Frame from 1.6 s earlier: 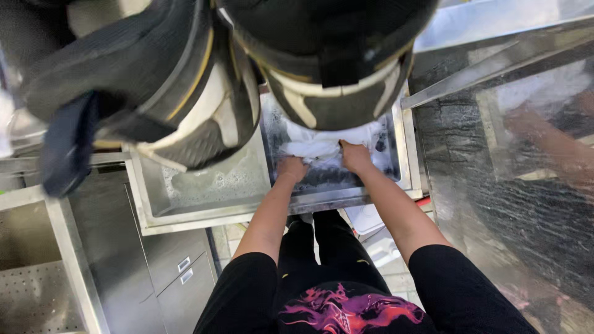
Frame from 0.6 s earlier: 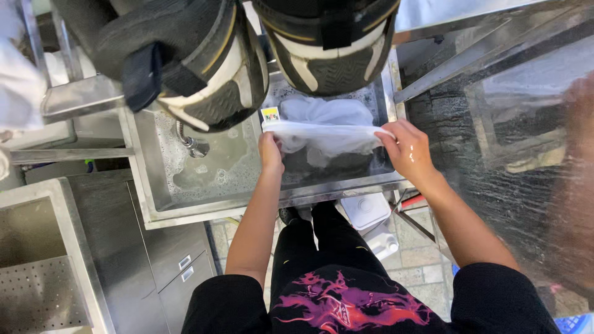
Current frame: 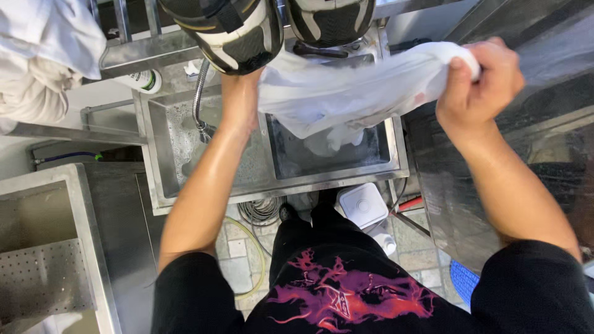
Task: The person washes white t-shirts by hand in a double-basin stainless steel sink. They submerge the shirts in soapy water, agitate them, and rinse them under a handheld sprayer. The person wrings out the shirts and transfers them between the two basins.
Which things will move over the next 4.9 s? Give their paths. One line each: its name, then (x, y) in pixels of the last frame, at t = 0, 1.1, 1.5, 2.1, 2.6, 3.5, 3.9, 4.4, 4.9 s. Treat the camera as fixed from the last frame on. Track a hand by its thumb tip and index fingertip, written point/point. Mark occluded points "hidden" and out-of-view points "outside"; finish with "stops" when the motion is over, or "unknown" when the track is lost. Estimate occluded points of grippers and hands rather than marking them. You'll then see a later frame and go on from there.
wet white t-shirt: (348, 93) (332, 151) (329, 163) (324, 105) (326, 90) (271, 106) (258, 119) (317, 101) (313, 82)
left hand: (257, 59)/(252, 46) (313, 149)/(310, 143) (319, 142)/(317, 135) (315, 121)/(313, 94) (331, 76)/(304, 55) (249, 105)/(243, 90) (200, 135)/(198, 112) (278, 140)/(279, 140) (329, 114)/(307, 81)
right hand: (452, 58)/(467, 54) (328, 143)/(327, 137) (340, 134)/(339, 126) (334, 98)/(340, 90) (313, 150)/(348, 82) (295, 143)/(315, 98) (321, 100)/(328, 87) (339, 59)/(337, 50) (333, 67)/(337, 58)

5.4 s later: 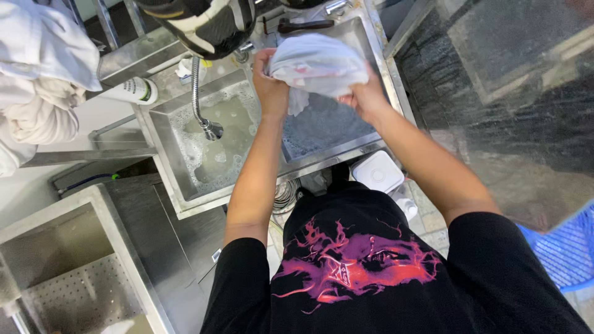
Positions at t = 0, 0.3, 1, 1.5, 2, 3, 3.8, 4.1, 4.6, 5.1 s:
wet white t-shirt: (317, 67) (301, 79) (292, 92) (297, 91) (302, 81) (289, 65) (290, 78) (291, 87) (297, 87) (265, 92)
left hand: (293, 64)/(277, 50) (274, 54)/(272, 39) (269, 56)/(274, 46) (275, 62)/(280, 60) (276, 63)/(264, 48) (269, 37)/(244, 40) (245, 62)/(257, 46) (266, 57)/(269, 60) (274, 58)/(277, 63) (213, 90)/(234, 77)
right hand: (346, 77)/(345, 57) (340, 63)/(312, 63) (303, 109)/(288, 98) (296, 113)/(293, 88) (320, 101)/(301, 88) (292, 103)/(298, 61) (321, 108)/(306, 84) (307, 118)/(297, 96) (311, 119)/(299, 95) (299, 77)/(279, 79)

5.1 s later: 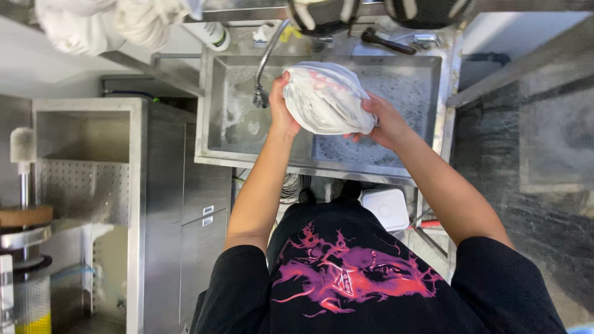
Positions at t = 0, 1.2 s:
wet white t-shirt: (328, 98) (161, 50)
left hand: (284, 76)/(306, 72) (106, 53)/(122, 11)
right hand: (365, 101)/(345, 93) outside

